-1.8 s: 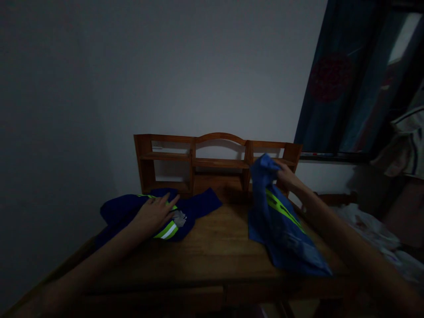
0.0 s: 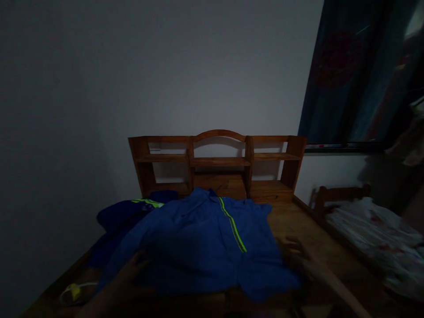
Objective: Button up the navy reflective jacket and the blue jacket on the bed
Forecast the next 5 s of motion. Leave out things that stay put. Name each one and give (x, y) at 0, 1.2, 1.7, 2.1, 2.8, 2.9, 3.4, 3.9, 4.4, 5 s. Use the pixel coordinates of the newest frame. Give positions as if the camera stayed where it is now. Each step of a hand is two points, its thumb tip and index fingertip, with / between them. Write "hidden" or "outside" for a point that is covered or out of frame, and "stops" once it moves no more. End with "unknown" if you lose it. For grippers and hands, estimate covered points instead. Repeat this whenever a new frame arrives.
blue jacket with thin neon stripes: (195, 243) (207, 228) (206, 232) (207, 233) (207, 233) (207, 233) (207, 233) (208, 236) (208, 237) (212, 242)
left hand: (149, 276)/(157, 252) (225, 212)/(224, 208) (226, 210)/(226, 209) (226, 212)/(227, 211) (227, 211)/(227, 211) (227, 211)/(228, 210) (227, 210)/(227, 210) (225, 210)/(224, 208) stops
right hand: (290, 248)/(285, 238) (230, 211)/(229, 207) (229, 210)/(228, 209) (230, 212)/(229, 210) (230, 211)/(229, 209) (230, 210)/(229, 208) (229, 209)/(229, 208) (229, 209)/(232, 210) (229, 208)/(231, 207) (236, 200)/(235, 200)

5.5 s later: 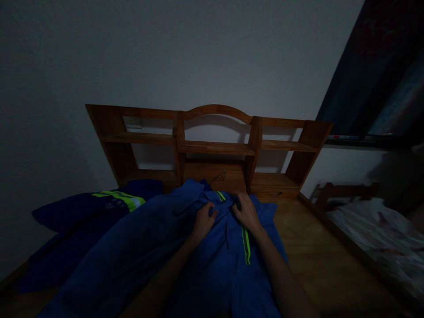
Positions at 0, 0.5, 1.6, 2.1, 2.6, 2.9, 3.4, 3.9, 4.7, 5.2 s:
blue jacket with thin neon stripes: (200, 249) (201, 247) (203, 249) (203, 249) (206, 249) (207, 246) (211, 242) (207, 244) stops
right hand: (237, 205)/(233, 193) (227, 207)/(225, 206) (223, 215)/(224, 212) (225, 208)/(226, 207) (237, 202)/(239, 203) (246, 199)/(247, 197) (226, 212)/(222, 204) (225, 208)/(224, 207) (227, 211)/(225, 208) (227, 211)/(225, 208)

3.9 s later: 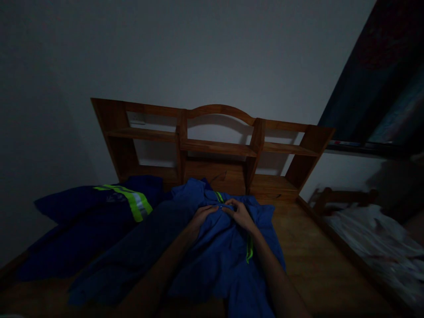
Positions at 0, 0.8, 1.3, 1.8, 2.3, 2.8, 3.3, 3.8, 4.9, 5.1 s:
blue jacket with thin neon stripes: (205, 242) (208, 242) (208, 243) (208, 243) (209, 243) (211, 242) (212, 243) (213, 242) (216, 242) (216, 242)
left hand: (218, 208)/(221, 208) (221, 211)/(223, 210) (221, 209)/(221, 208) (221, 209)/(221, 207) (214, 204)/(214, 204) (222, 219)/(218, 215) (223, 214)/(221, 211) stops
right hand: (225, 208)/(224, 206) (227, 210)/(225, 208) (227, 210)/(225, 207) (225, 212)/(226, 208) (228, 204)/(227, 202) (243, 199)/(242, 196) (225, 211)/(226, 207) stops

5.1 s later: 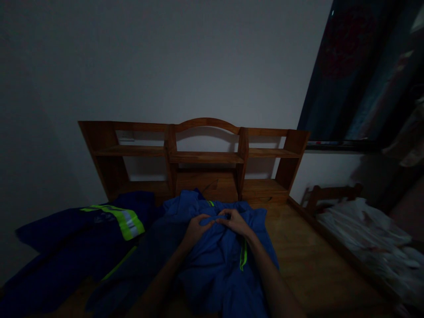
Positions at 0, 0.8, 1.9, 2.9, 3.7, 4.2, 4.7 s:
left hand: (213, 221)/(213, 219) (211, 221)/(211, 217) (211, 221)/(212, 218) (211, 220)/(211, 217) (212, 220)/(212, 218) (212, 220)/(211, 219) (210, 215)/(204, 209)

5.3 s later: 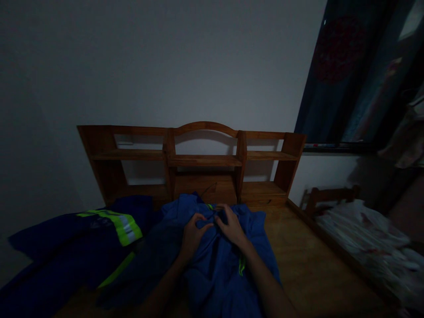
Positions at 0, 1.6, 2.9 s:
right hand: (219, 217)/(217, 208) (216, 216)/(214, 215) (214, 222)/(213, 217)

